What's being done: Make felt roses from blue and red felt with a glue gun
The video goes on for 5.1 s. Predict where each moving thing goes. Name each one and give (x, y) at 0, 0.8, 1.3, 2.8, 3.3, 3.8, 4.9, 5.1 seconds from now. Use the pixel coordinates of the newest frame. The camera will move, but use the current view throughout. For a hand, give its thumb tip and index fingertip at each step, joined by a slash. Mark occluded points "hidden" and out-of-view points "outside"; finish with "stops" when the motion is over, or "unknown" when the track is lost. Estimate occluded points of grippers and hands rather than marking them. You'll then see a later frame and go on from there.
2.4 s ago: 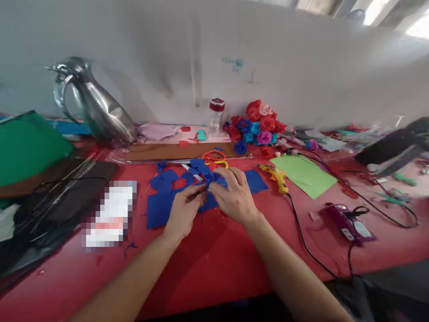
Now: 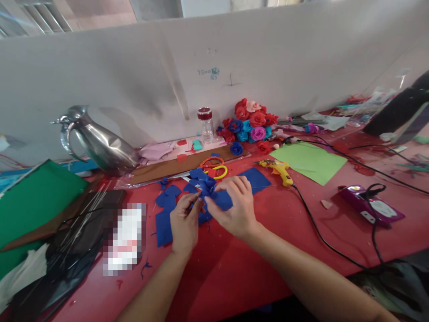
blue felt rose with red center: (204, 186) (207, 190) (205, 188) (212, 201) (201, 187) stops
left hand: (202, 200)/(203, 197) (203, 201)/(203, 198) (197, 201)/(202, 197) (213, 209)/(209, 202) (203, 197)/(197, 195) stops
right hand: (210, 197)/(216, 195) (208, 208)/(207, 208) (208, 197)/(216, 197) (214, 184)/(214, 192) (211, 196)/(213, 196) (207, 194)/(209, 201) (212, 201)/(209, 202) (213, 204)/(212, 207)

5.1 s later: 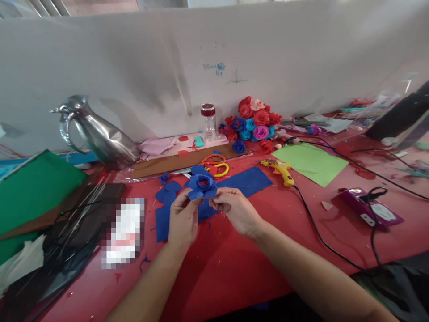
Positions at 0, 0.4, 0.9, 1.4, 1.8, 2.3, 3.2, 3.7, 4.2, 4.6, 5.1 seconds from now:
blue felt rose with red center: (202, 186) (206, 190) (195, 177) (193, 178) (193, 177) (190, 176) (190, 177) (190, 176) (191, 176) (191, 177) (201, 178)
yellow glue gun: (282, 171) (282, 171) (282, 171) (278, 167) (268, 158) (219, 177) (216, 181) (219, 180) (233, 170) (276, 166) (279, 175)
left hand: (203, 194)/(198, 196) (206, 198)/(202, 197) (198, 190)/(191, 189) (193, 192)/(189, 187) (194, 190)/(190, 188) (193, 189)/(188, 189) (192, 189)/(188, 190) (193, 190)/(189, 190) (192, 190)/(187, 190) (194, 191)/(190, 192) (205, 195)/(201, 194)
right hand: (215, 201)/(214, 204) (216, 200)/(218, 205) (241, 174)/(231, 175) (279, 176)/(285, 173) (261, 166)/(263, 164) (215, 188)/(216, 190) (214, 189)/(215, 188) (215, 188)/(216, 187) (227, 179)/(236, 186) (271, 171)/(280, 178) (216, 186)/(213, 190)

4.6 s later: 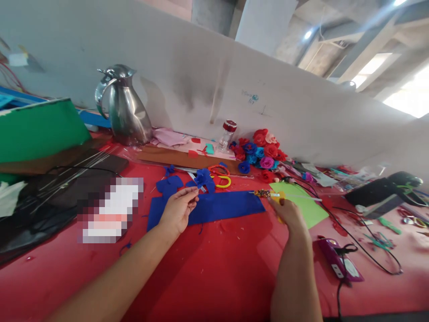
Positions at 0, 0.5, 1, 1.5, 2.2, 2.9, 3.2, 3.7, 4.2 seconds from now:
blue felt rose with red center: (203, 178) (212, 183) (215, 185) (216, 186) (218, 186) (215, 192) (214, 199) stops
yellow glue gun: (275, 196) (274, 206) stops
left hand: (202, 192)/(197, 192) (211, 200)/(207, 197) (215, 201)/(210, 199) (215, 200)/(212, 199) (212, 201)/(214, 199) (215, 199)/(212, 197) (215, 203)/(209, 203) (219, 206)/(211, 204) (218, 207)/(212, 199)
right hand: (269, 199)/(274, 208) (221, 195)/(216, 198) (215, 197)/(213, 201) (218, 194)/(218, 210) (214, 194)/(211, 206) (211, 200)/(209, 201) (213, 204)/(211, 208) (219, 203)/(217, 212) (213, 204)/(219, 206)

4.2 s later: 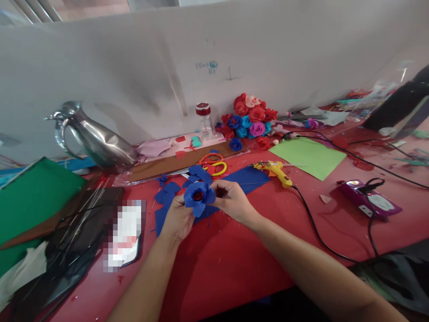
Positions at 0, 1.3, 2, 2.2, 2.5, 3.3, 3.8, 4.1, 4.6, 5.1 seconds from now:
blue felt rose with red center: (198, 197) (195, 189) (201, 189) (201, 189) (201, 189) (199, 189) (202, 186) (208, 188) (201, 187) (210, 203)
left hand: (207, 201)/(200, 195) (201, 190)/(197, 190) (204, 194)/(201, 186) (205, 194)/(202, 189) (204, 194)/(201, 190) (203, 193)/(200, 185) (199, 193)/(197, 193) (204, 199)/(205, 198) (208, 197)/(203, 196) (216, 208)/(213, 207)
right hand: (201, 201)/(210, 199) (209, 196)/(209, 197) (213, 189)/(214, 187) (211, 189)/(215, 188) (213, 187)/(216, 191) (213, 191)/(215, 194) (207, 200)/(202, 195) (208, 197)/(203, 200) (223, 203)/(213, 199) (212, 181)/(210, 193)

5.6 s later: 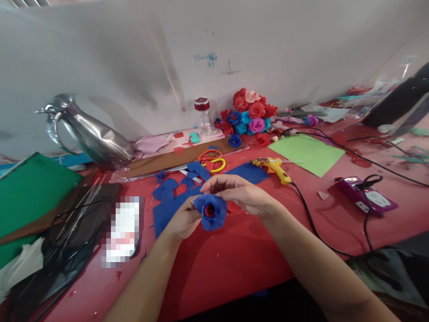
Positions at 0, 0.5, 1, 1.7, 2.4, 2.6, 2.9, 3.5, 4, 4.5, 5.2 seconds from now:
blue felt rose with red center: (210, 210) (211, 212) (212, 210) (195, 180) (159, 177) (159, 176) (117, 181) (142, 171) (163, 174) (170, 183) hidden
blue felt petal: hidden hidden hidden hidden hidden hidden hidden (171, 189) (199, 176) (195, 184) hidden
left hand: (211, 211)/(209, 217) (212, 211)/(211, 213) (208, 211)/(206, 214) (200, 191)/(196, 186) (175, 183)/(168, 189) (169, 180)/(162, 186) (133, 182)/(132, 191) (140, 183)/(147, 185) (175, 182)/(175, 184) (191, 186)/(189, 185) unknown
right hand: (214, 199)/(204, 193) (215, 203)/(206, 190) (213, 187)/(209, 183) (205, 194)/(204, 191) (216, 186)/(209, 186) (215, 188)/(211, 188) (213, 186)/(209, 187) (172, 194)/(174, 194) (203, 185)/(209, 173) (198, 190)/(198, 187) (210, 179)/(206, 180)

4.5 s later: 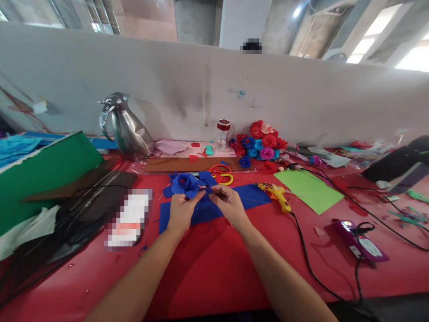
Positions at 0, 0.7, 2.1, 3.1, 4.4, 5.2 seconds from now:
blue felt rose with red center: (185, 184) hidden (228, 199) (228, 199) (228, 199) (210, 181)
yellow glue gun: (279, 196) (279, 196) (279, 244) (265, 244) (274, 186) (280, 194)
blue felt petal: (208, 191) hidden (234, 230) (233, 230) (209, 199) (232, 186)
right hand: (209, 196)/(210, 193) (222, 189)/(218, 189) (273, 250)/(270, 250) (265, 253)/(268, 253) (271, 186)/(277, 194) (236, 184)/(233, 184)

